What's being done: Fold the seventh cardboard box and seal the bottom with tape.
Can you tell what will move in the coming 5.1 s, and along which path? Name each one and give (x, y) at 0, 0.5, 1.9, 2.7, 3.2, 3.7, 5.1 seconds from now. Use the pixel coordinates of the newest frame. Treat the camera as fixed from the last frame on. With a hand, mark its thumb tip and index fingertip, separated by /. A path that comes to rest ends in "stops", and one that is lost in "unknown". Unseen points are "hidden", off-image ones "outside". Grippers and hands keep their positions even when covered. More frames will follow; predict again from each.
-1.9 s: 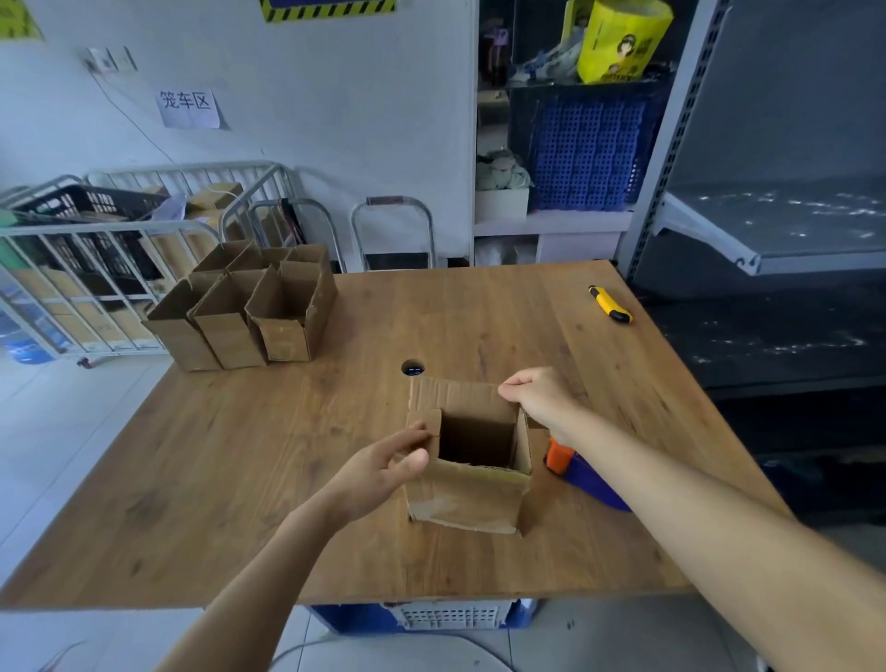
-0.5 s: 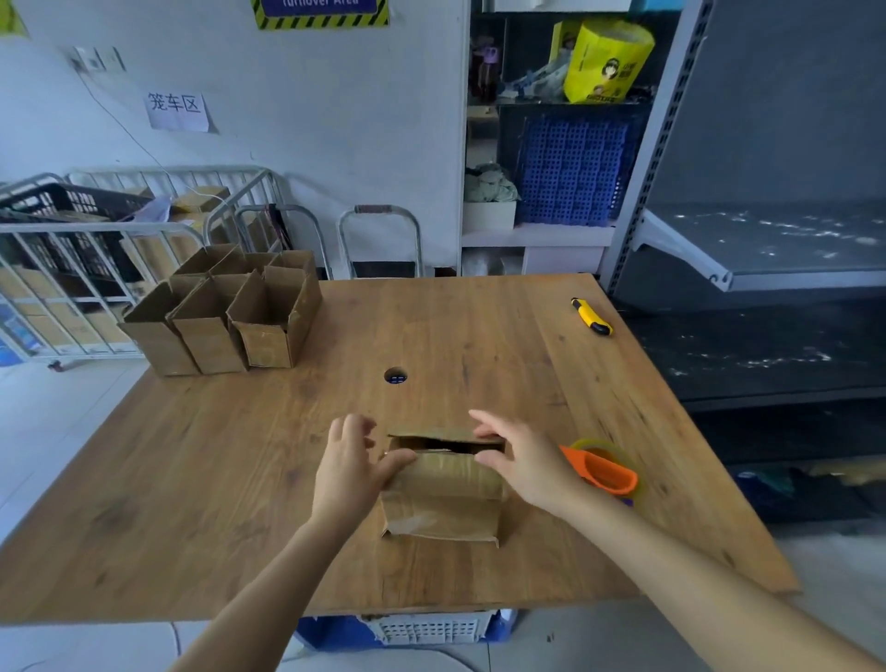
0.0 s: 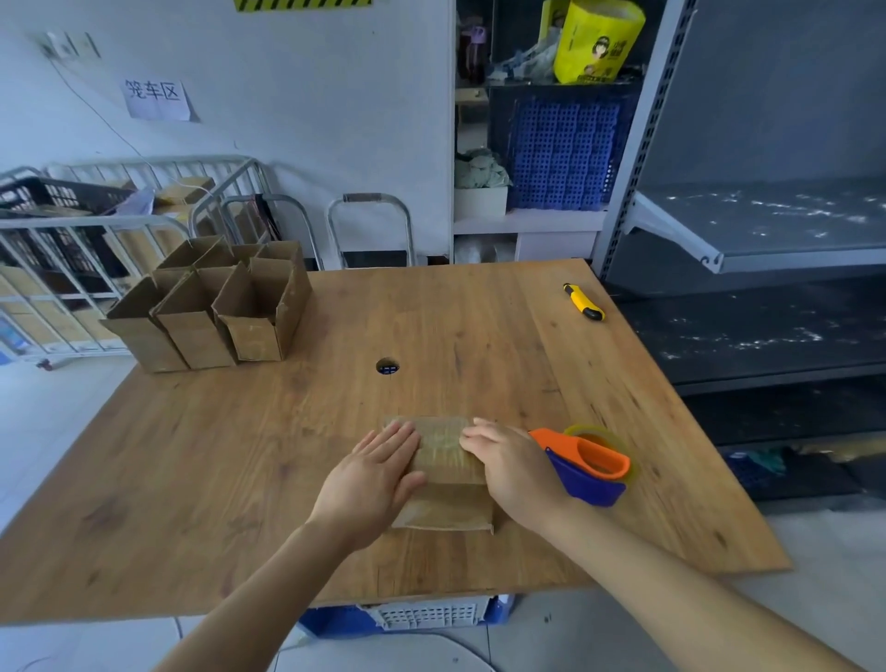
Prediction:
small brown cardboard box: (443, 474) (450, 474) (459, 507) (451, 507) (451, 507) (451, 507) (456, 494)
orange and blue tape dispenser: (584, 464) (584, 461) (463, 452) (441, 448) (453, 448) (458, 443) (532, 424)
left hand: (422, 468)/(417, 422) (427, 475)/(419, 418) (427, 505)/(439, 454) (423, 406)/(430, 422) (430, 424)/(433, 427) (411, 411)/(419, 429) (426, 457)/(407, 432)
right hand: (495, 461)/(466, 446) (573, 479)/(572, 450) (512, 425)/(477, 410) (506, 422)/(473, 409) (506, 424)/(474, 410) (494, 420)/(462, 396) (542, 459)/(501, 406)

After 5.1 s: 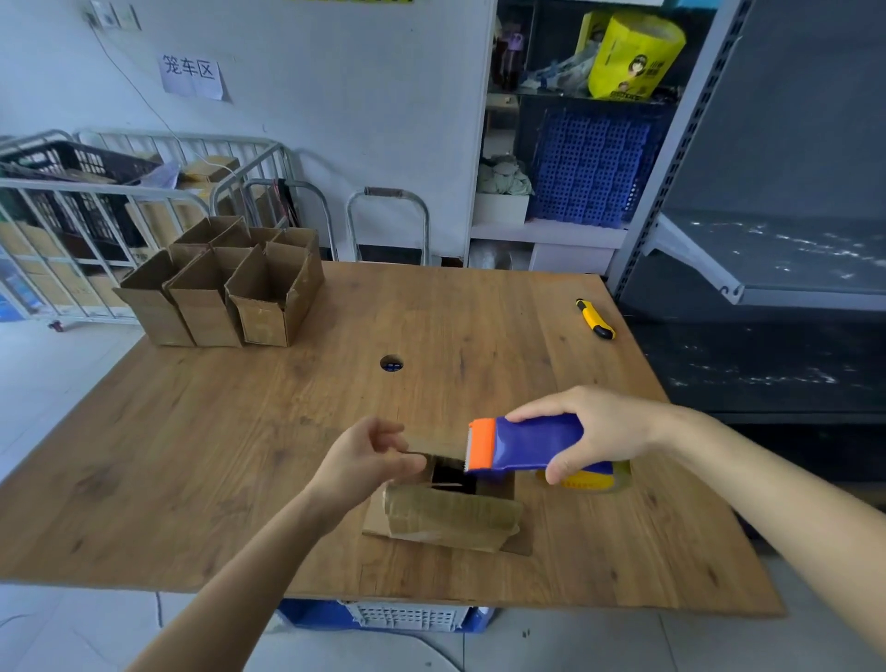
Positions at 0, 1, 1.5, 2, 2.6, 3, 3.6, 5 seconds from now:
small brown cardboard box: (448, 502) (453, 502) (438, 499) (434, 498) (432, 493) (433, 493) (439, 501) (445, 502)
orange and blue tape dispenser: (543, 449) (547, 468) (531, 465) (520, 460) (512, 456) (510, 456) (515, 445) (524, 471)
left hand: (422, 461)/(406, 433) (435, 488)/(420, 433) (392, 440)/(402, 450) (387, 449)/(396, 461) (382, 449)/(387, 464) (378, 449)/(389, 468) (420, 467)/(396, 457) (397, 456)/(362, 454)
right hand: (540, 476)/(504, 417) (536, 481)/(502, 436) (525, 490)/(486, 434) (531, 471)/(473, 428) (520, 465)/(465, 426) (522, 465)/(465, 425) (507, 446)/(463, 425) (534, 476)/(478, 435)

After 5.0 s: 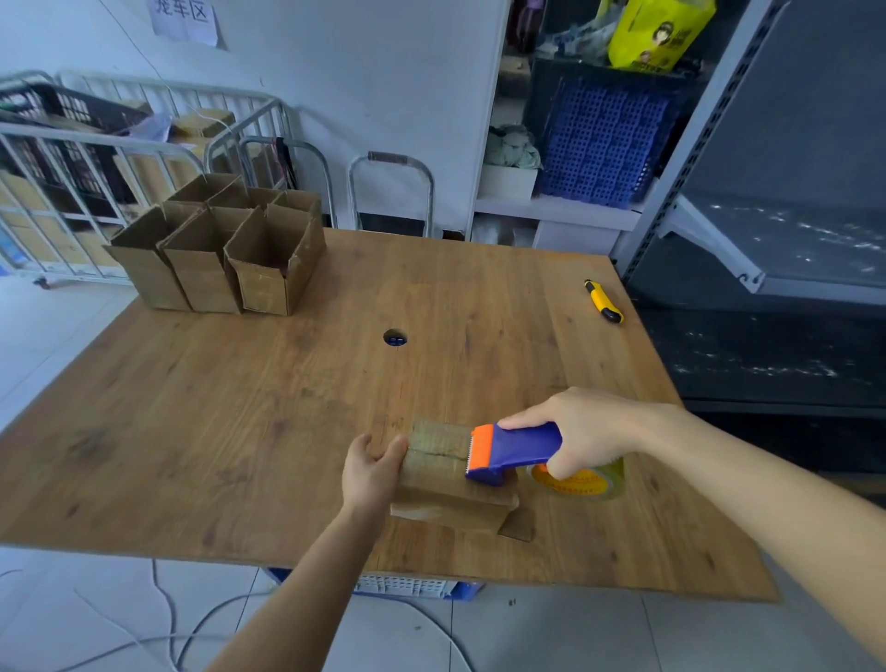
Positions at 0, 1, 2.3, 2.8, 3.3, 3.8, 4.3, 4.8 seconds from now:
small brown cardboard box: (450, 481) (463, 489) (468, 479) (465, 479) (471, 478) (475, 476) (477, 478) (467, 473)
orange and blue tape dispenser: (537, 454) (540, 457) (631, 484) (631, 460) (605, 506) (623, 512) (621, 531) (607, 531)
left hand: (404, 434)/(367, 430) (456, 467)/(430, 419) (510, 507)/(503, 436) (506, 509)/(499, 436) (511, 509)/(515, 447) (535, 475)/(502, 459) (557, 481)/(507, 457) (541, 478)/(487, 425)
right hand: (548, 460)/(490, 416) (552, 467)/(498, 418) (655, 501)/(603, 438) (655, 463)/(597, 408) (638, 536)/(585, 463) (656, 546)/(613, 462) (644, 559)/(597, 483) (623, 551)/(584, 498)

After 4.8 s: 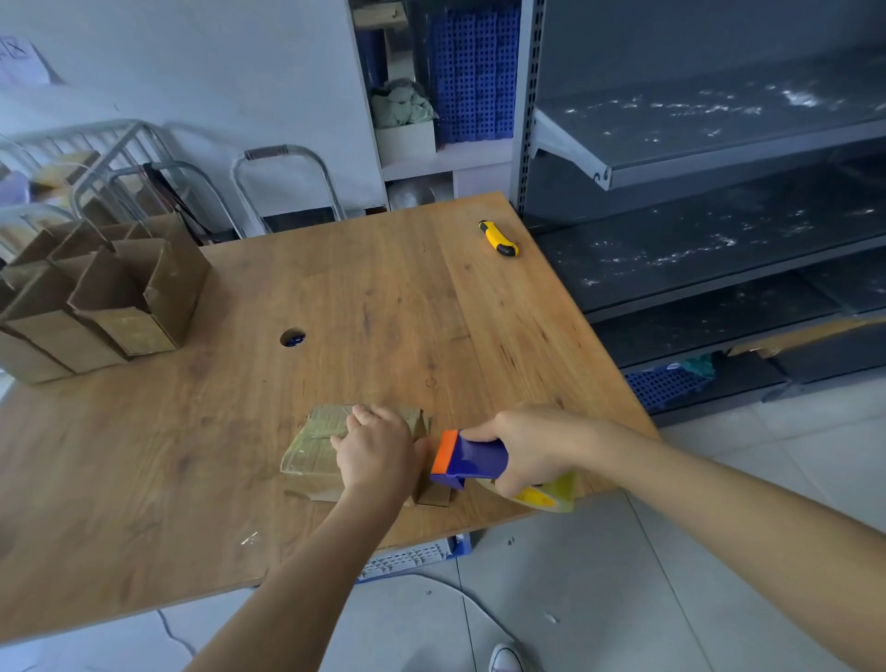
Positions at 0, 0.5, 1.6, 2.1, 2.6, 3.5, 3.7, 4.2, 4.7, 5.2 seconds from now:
small brown cardboard box: (353, 453) (355, 454) (364, 456) (365, 460) (353, 462) (304, 421) (321, 419) (372, 440) (362, 449) (347, 460)
orange and blue tape dispenser: (494, 466) (549, 468) (537, 391) (552, 387) stops
left hand: (427, 435)/(368, 400) (424, 436)/(368, 400) (363, 428)/(369, 410) (362, 436)/(318, 434) (297, 423)/(303, 425) (280, 479)/(281, 485) (287, 494)/(279, 472) (270, 504)/(285, 499) (303, 440)/(305, 441) (304, 436)/(301, 415)
right hand: (495, 483)/(461, 442) (545, 471)/(509, 426) (497, 416)/(503, 385) (387, 439)/(416, 462) (391, 433)/(404, 459) (351, 430)/(384, 477) (386, 452)/(392, 473) (428, 431)/(411, 422) (421, 417)/(418, 400) (371, 394)/(352, 391)

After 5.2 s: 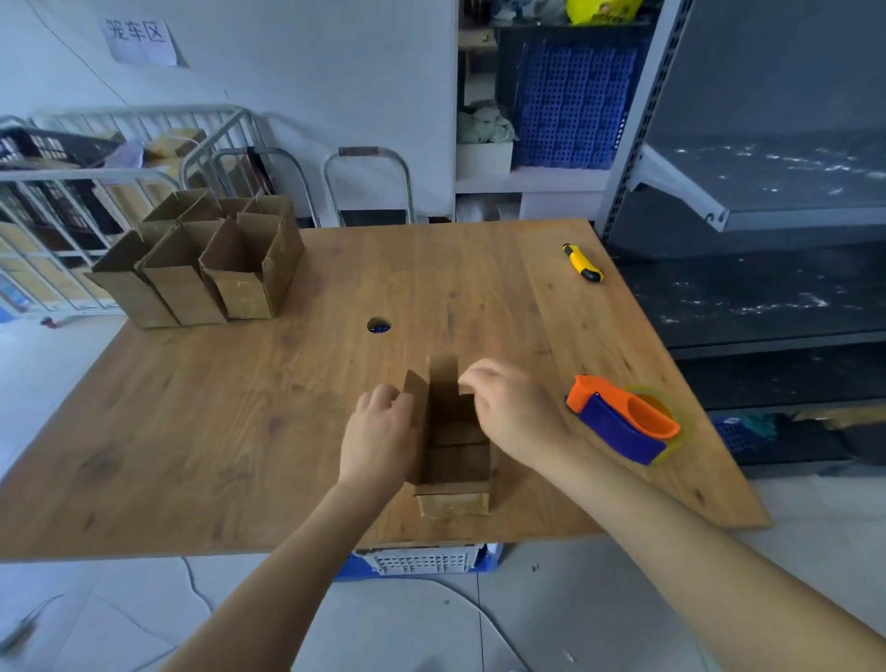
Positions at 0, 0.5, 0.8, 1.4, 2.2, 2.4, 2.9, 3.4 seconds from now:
small brown cardboard box: (453, 446) (462, 441) (462, 445) (464, 427) (246, 334) (153, 327) (82, 325) (103, 324)
left hand: (414, 416)/(412, 396) (427, 441)/(415, 440) (431, 439)/(413, 437) (411, 424)/(417, 436) (192, 330)/(193, 342) (99, 325)/(104, 340) (26, 323)/(29, 331) (40, 311)/(47, 318)
right hand: (487, 387)/(467, 382) (484, 368)/(492, 372) (489, 372)/(485, 384) (509, 438)/(508, 454) (291, 332)/(287, 335) (200, 329)/(186, 337) (120, 328)/(122, 330) (137, 317)/(137, 325)

